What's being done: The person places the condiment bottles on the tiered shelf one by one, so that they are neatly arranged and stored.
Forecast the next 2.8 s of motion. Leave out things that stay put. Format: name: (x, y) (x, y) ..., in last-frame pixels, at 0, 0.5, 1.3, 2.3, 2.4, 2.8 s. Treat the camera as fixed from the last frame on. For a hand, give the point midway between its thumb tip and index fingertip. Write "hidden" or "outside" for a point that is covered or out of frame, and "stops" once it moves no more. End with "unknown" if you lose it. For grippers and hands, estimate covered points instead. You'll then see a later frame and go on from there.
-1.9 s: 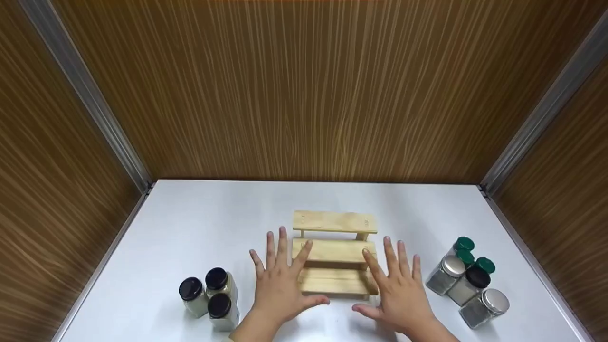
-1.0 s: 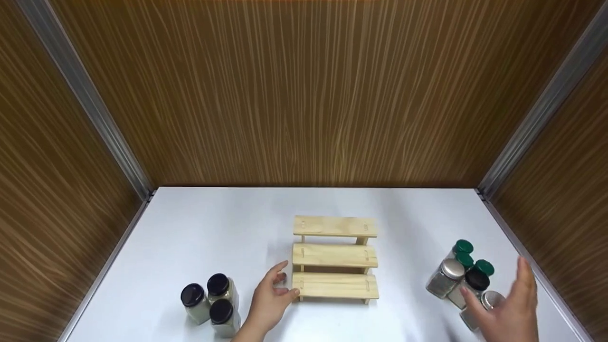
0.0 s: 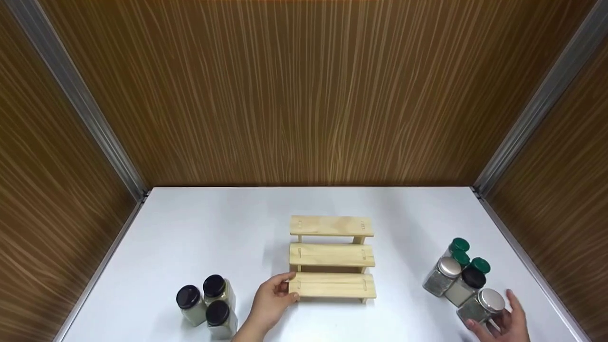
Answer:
silver-lidded glass jar of green herbs: (481, 309) (478, 310) (463, 306) (416, 255) (408, 249) (380, 231)

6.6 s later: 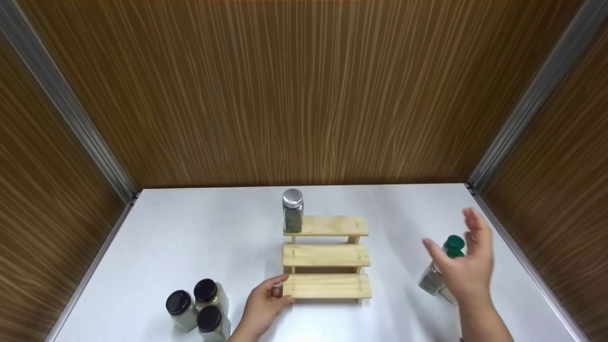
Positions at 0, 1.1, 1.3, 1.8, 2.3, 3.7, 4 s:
black-lidded jar of white powder: (448, 294) (448, 294) (448, 294) (460, 285) (463, 289) (446, 272) (426, 252)

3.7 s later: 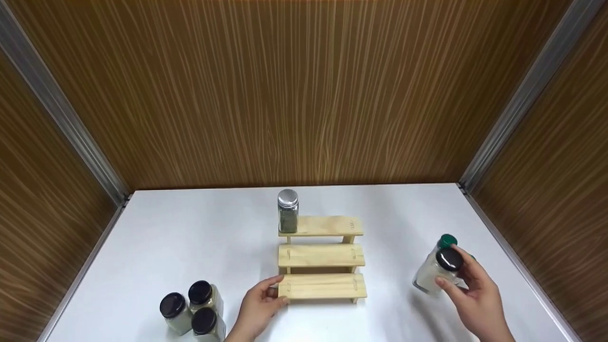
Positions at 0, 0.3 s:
black-lidded jar of white powder: (440, 270) (421, 250)
right hand: (448, 258) (431, 242)

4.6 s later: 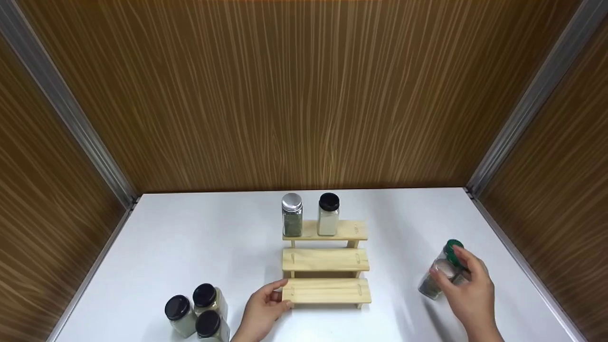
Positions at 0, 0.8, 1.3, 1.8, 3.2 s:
silver-lidded glass jar of grayish spice: (436, 279) (436, 279) (431, 281) (428, 280) (391, 223)

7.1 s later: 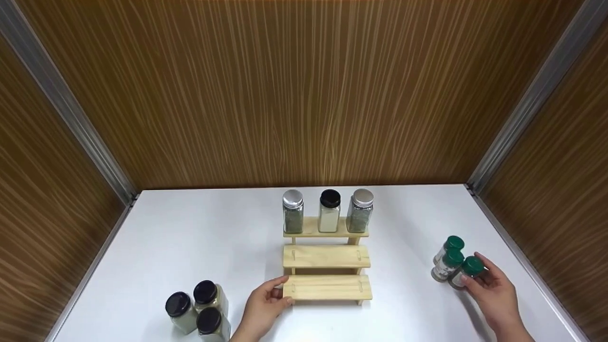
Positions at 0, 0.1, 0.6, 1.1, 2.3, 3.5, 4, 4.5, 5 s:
small green-capped spice bottle: hidden (467, 272) (473, 272) (434, 253) (314, 240) (292, 244) stops

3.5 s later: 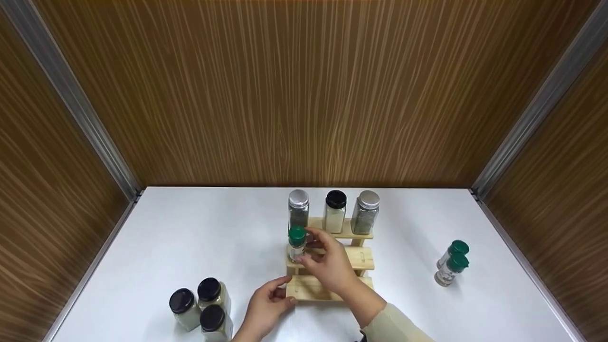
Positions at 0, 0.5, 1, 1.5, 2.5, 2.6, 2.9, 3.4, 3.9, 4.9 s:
small green-capped spice bottle: (451, 270) (451, 270) (452, 269) (453, 269) (441, 270) (438, 269) (426, 262) (392, 250) (354, 244) (334, 243)
right hand: (307, 241) (350, 250) (444, 244) (464, 260) (451, 261) (448, 260) (433, 252) (400, 241) (362, 235) (340, 234)

